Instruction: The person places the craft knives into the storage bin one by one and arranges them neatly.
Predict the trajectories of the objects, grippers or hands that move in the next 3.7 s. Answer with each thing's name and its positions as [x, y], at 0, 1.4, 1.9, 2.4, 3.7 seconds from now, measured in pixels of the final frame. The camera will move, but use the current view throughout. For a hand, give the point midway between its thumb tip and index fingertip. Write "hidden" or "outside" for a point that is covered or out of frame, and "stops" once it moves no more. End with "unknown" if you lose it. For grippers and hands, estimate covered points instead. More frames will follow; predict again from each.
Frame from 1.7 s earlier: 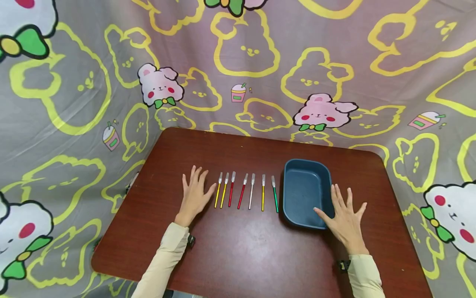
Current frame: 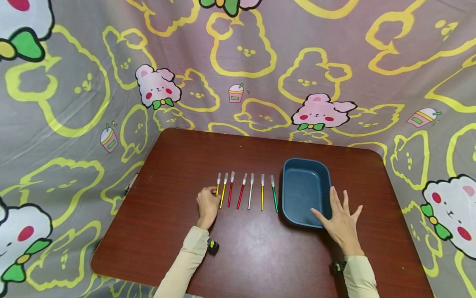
gold craft knife: [217, 190] [242, 186] [257, 187] [276, 189] [308, 198]
left hand: [216, 193] [241, 189] [257, 190] [276, 192] [309, 201]

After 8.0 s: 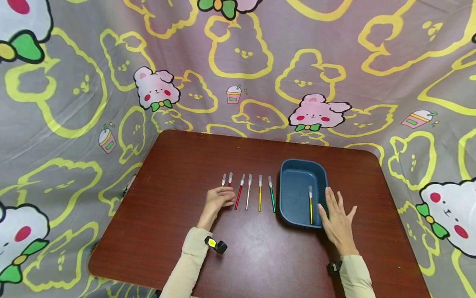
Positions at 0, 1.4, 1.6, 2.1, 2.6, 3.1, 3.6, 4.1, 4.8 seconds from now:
gold craft knife: [222, 191] [222, 191] [222, 191] [223, 191] [223, 190] [223, 188] [229, 186] [240, 185] [261, 186]
left hand: [233, 193] [221, 193] [222, 193] [222, 194] [224, 194] [224, 190] [228, 189] [239, 188] [261, 189]

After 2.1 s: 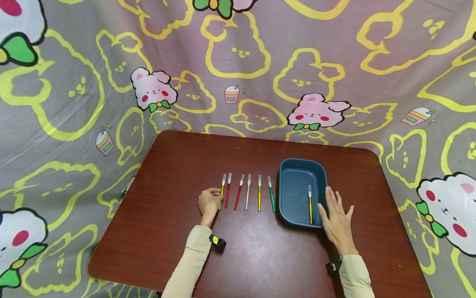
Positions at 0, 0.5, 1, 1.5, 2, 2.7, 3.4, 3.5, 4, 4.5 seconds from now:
gold craft knife: [222, 191] [222, 190] [222, 189] [227, 187] [239, 186] [259, 186] [284, 189] [286, 189] [299, 193] [304, 198]
left hand: [221, 194] [223, 194] [223, 191] [227, 189] [238, 188] [260, 189] [284, 191] [287, 191] [298, 194] [303, 200]

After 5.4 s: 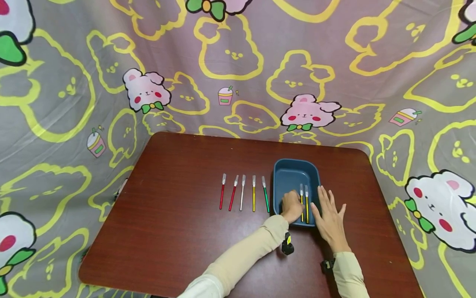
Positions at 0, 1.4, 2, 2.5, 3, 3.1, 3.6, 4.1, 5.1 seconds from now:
left hand: [302, 204] [290, 198] [266, 191] [248, 192] [238, 195] [236, 194] [225, 195] [219, 195] [224, 194]

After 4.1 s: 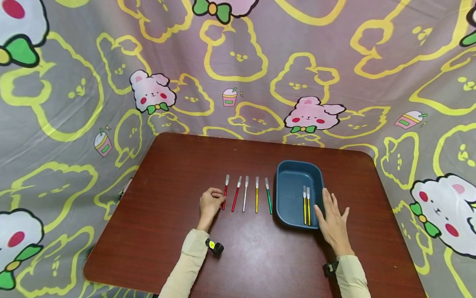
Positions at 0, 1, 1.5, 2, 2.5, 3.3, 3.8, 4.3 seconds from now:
red craft knife: [225, 192] [228, 192] [228, 192] [228, 191] [230, 190] [245, 188] [257, 188] [269, 190]
left hand: [223, 196] [227, 195] [228, 195] [230, 196] [230, 194] [244, 192] [256, 192] [268, 194]

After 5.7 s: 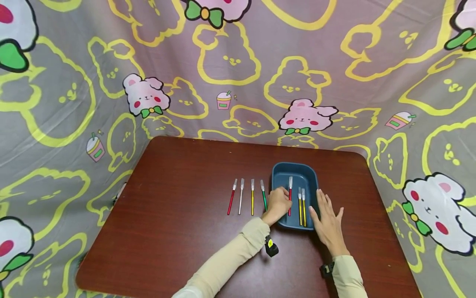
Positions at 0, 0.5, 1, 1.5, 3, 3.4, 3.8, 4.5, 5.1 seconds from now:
red craft knife: [290, 196] [292, 202] [295, 205] [299, 207] stops
left hand: [289, 200] [291, 207] [294, 211] [298, 209] [278, 194] [261, 191] [247, 189] [233, 195] [229, 195]

